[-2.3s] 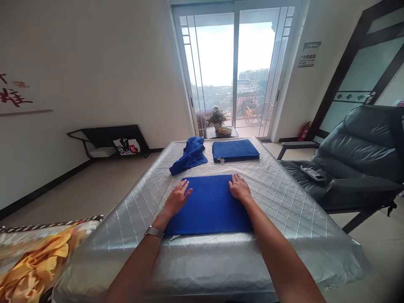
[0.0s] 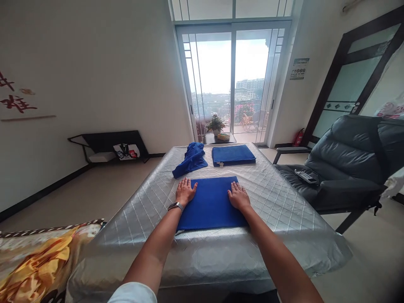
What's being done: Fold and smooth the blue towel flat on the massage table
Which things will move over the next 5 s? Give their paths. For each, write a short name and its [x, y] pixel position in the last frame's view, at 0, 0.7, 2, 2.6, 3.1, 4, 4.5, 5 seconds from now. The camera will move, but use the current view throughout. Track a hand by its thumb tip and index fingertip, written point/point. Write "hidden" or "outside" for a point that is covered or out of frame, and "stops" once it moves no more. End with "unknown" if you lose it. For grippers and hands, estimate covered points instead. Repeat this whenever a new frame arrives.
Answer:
left hand: [196, 183]/[189, 179] [227, 192]/[222, 186] [227, 202]/[223, 192] [198, 211]/[194, 200] [191, 213]/[186, 202] [189, 213]/[191, 212] [235, 213]/[233, 201] [187, 215]/[184, 205]
right hand: [229, 190]/[232, 183] [230, 191]/[232, 183] [232, 207]/[234, 196] [232, 207]/[234, 196] [232, 207]/[234, 196] [233, 210]/[236, 199] stops

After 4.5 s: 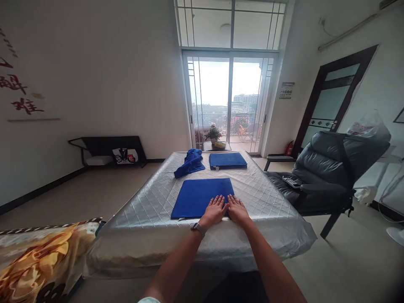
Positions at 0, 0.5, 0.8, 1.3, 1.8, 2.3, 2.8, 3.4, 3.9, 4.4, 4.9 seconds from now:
left hand: [227, 206]/[226, 198] [187, 208]/[184, 200] [185, 205]/[180, 200] [182, 206]/[183, 204] [184, 204]/[183, 203] [223, 197]/[220, 191] [189, 199]/[182, 193] [189, 199]/[183, 194] [189, 200]/[183, 193] [207, 193]/[199, 187] [215, 190]/[210, 186]
right hand: [227, 205]/[228, 197] [226, 204]/[229, 196] [227, 203]/[228, 196] [223, 197]/[227, 190] [223, 197]/[226, 190] [225, 197]/[226, 191] [224, 197]/[227, 190] [223, 192]/[226, 186] stops

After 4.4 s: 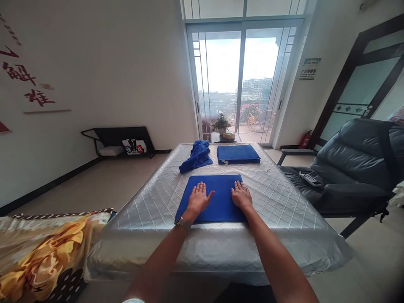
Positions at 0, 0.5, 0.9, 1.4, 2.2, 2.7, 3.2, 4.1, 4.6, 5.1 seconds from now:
left hand: [215, 192]/[206, 185] [224, 189]/[218, 183] [198, 188]/[190, 183] [196, 189]/[190, 183] [231, 186]/[229, 179] [219, 180]/[213, 176] [201, 180]/[194, 176] [222, 189]/[220, 182] [211, 201]/[206, 192] unknown
right hand: [232, 188]/[236, 182] [233, 189]/[236, 182] [233, 189]/[236, 182] [232, 179]/[236, 174] [233, 181]/[235, 175] [233, 180]/[235, 175] [233, 180]/[236, 175] [233, 199]/[236, 190] [233, 198]/[236, 190] [234, 201]/[237, 193]

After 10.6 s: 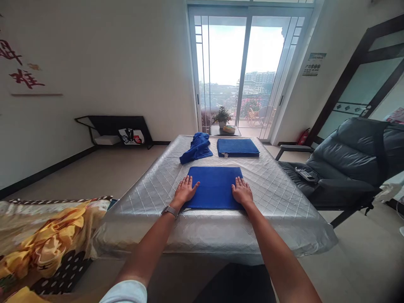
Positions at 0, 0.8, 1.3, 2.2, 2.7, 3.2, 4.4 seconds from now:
left hand: [198, 183]/[190, 177] [199, 183]/[191, 177] [198, 183]/[191, 177] [199, 184]/[191, 178] [199, 185]/[190, 178] [236, 181]/[231, 176] [203, 181]/[195, 175]
right hand: [233, 185]/[237, 178] [233, 185]/[237, 178] [233, 185]/[237, 178] [233, 186]/[237, 179] [233, 185]/[237, 179] [232, 182]/[234, 175] [231, 173]/[235, 168]

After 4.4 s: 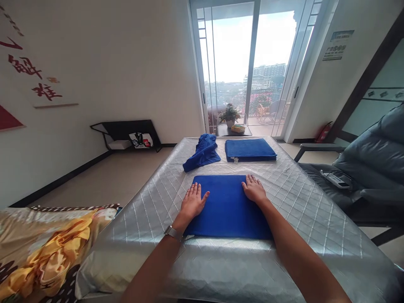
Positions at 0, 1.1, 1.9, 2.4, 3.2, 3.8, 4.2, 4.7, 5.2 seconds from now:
left hand: [209, 193]/[201, 185] [209, 181]/[202, 175] [207, 180]/[198, 175] [255, 186]/[250, 178] [210, 183]/[202, 177] [210, 183]/[202, 176] [254, 193]/[248, 184] [208, 195]/[200, 187] [210, 194]/[201, 186]
right hand: [243, 182]/[247, 175] [244, 182]/[247, 176] [244, 183]/[247, 176] [246, 186]/[246, 177] [245, 182]/[247, 175] [244, 192]/[249, 183] [247, 195]/[247, 184] [245, 191]/[249, 183] [246, 209]/[251, 197]

